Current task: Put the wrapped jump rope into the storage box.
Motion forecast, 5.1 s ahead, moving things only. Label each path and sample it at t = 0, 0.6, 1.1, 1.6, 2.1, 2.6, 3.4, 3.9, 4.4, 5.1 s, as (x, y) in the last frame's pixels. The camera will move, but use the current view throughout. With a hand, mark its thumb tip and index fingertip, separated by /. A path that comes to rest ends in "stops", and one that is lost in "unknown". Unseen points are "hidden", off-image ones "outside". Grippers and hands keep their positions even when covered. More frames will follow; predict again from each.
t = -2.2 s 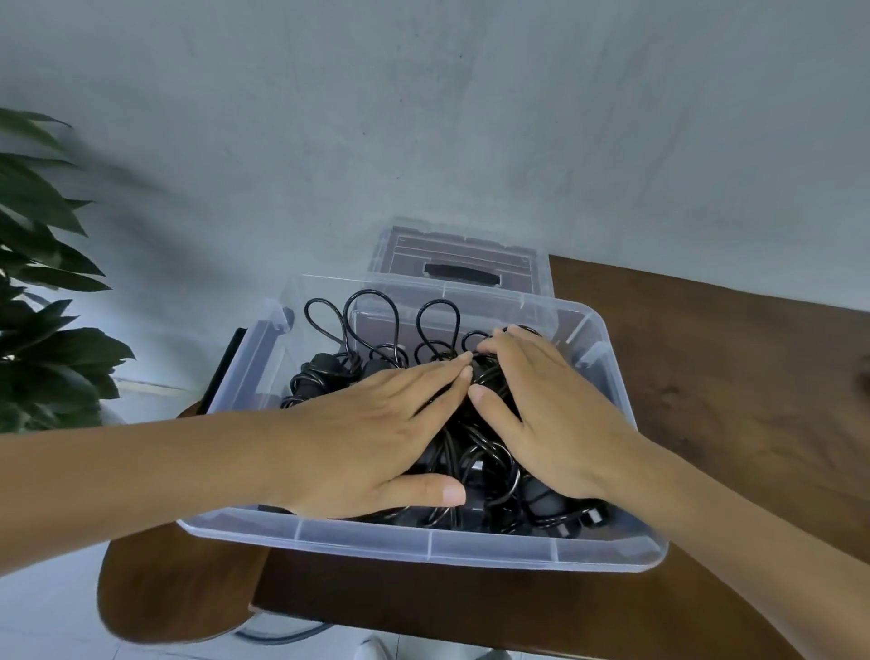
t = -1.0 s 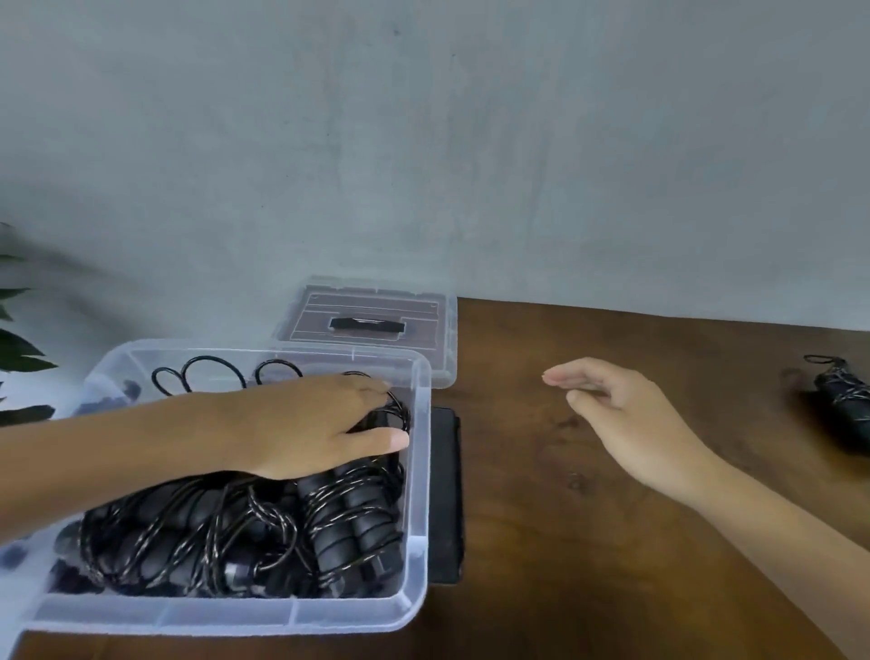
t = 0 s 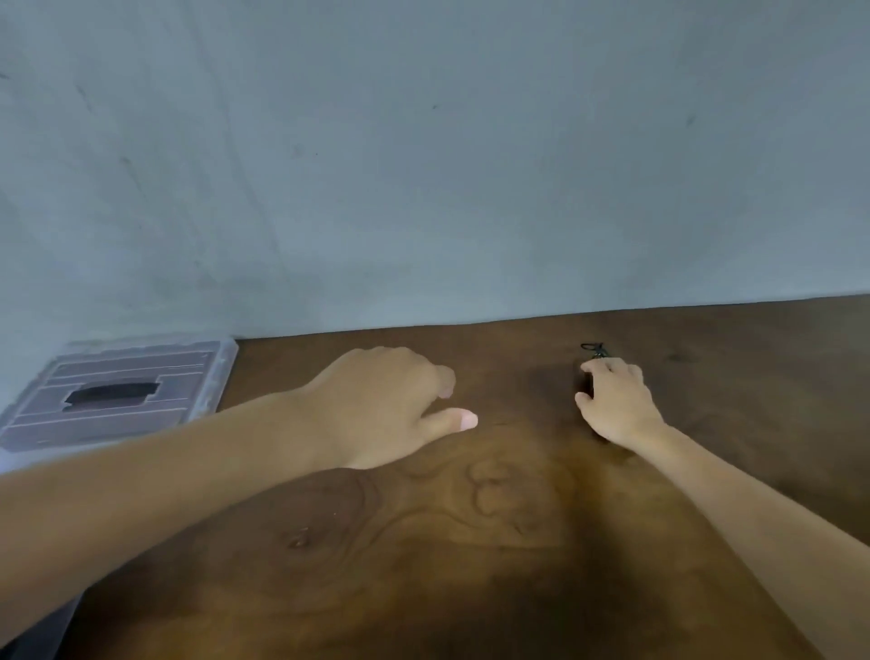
wrapped black jump rope: (595, 374) (561, 354) (329, 320) outside outside outside outside outside outside outside
left hand: (475, 413)/(447, 397) (454, 418)/(428, 399) (275, 322)/(269, 317) outside outside outside outside outside outside outside
right hand: (582, 393)/(587, 368) (547, 377)/(573, 332) (311, 360)/(338, 274) outside outside outside outside outside outside outside

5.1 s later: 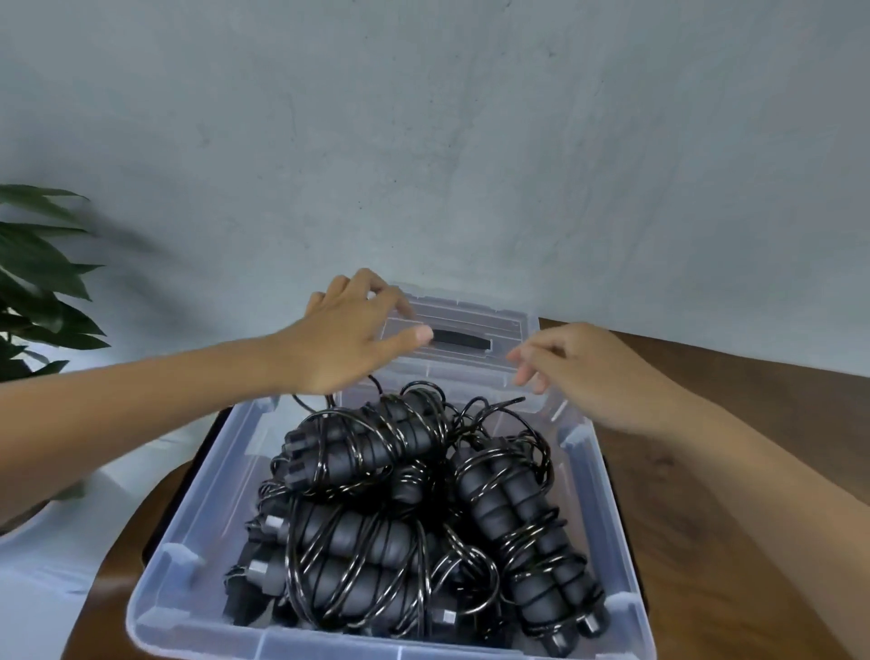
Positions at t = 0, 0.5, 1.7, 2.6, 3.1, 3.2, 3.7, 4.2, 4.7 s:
clear plastic lid with black handle: (453, 339) (454, 339) (479, 286) (430, 409) (427, 426) (429, 420) (437, 405) (438, 402) (451, 400)
left hand: (436, 329)/(417, 319) (410, 298)/(380, 300) (413, 243)/(396, 247) (294, 475)/(261, 384) (284, 492)/(255, 423) (281, 471)/(249, 413) (305, 400)/(263, 345) (256, 381)/(270, 345) (287, 359)/(298, 324)
right hand: (524, 345)/(520, 384) (515, 319)/(510, 330) (605, 271)/(603, 306) (645, 525)/(625, 508) (601, 550)/(605, 559) (604, 537)/(608, 530) (582, 425)/(584, 442) (596, 425)/(590, 385) (613, 417)/(602, 386)

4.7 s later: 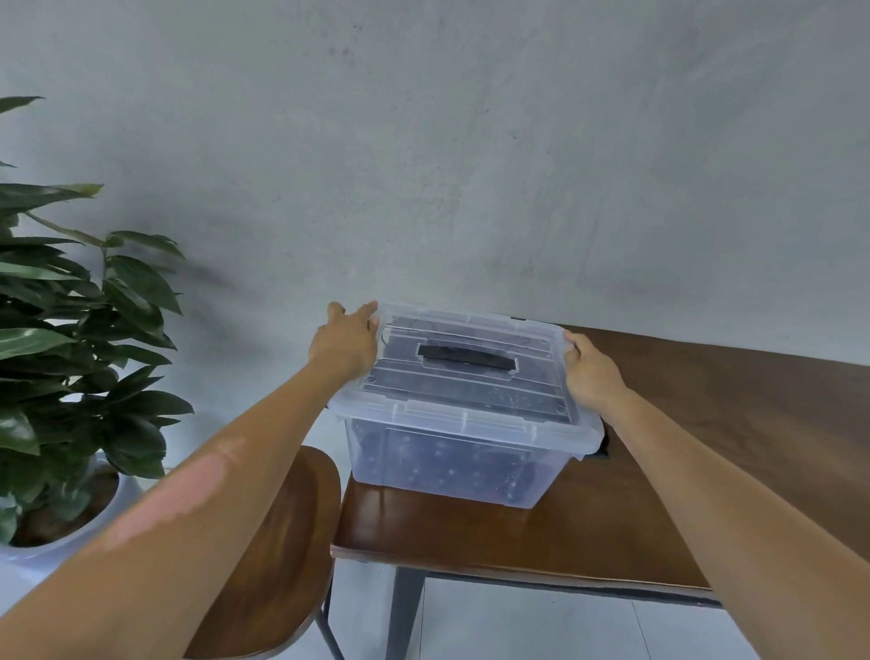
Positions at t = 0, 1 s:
left hand: (372, 314)/(372, 299) (364, 365)/(372, 301)
right hand: (572, 342)/(565, 331) (565, 366)/(567, 340)

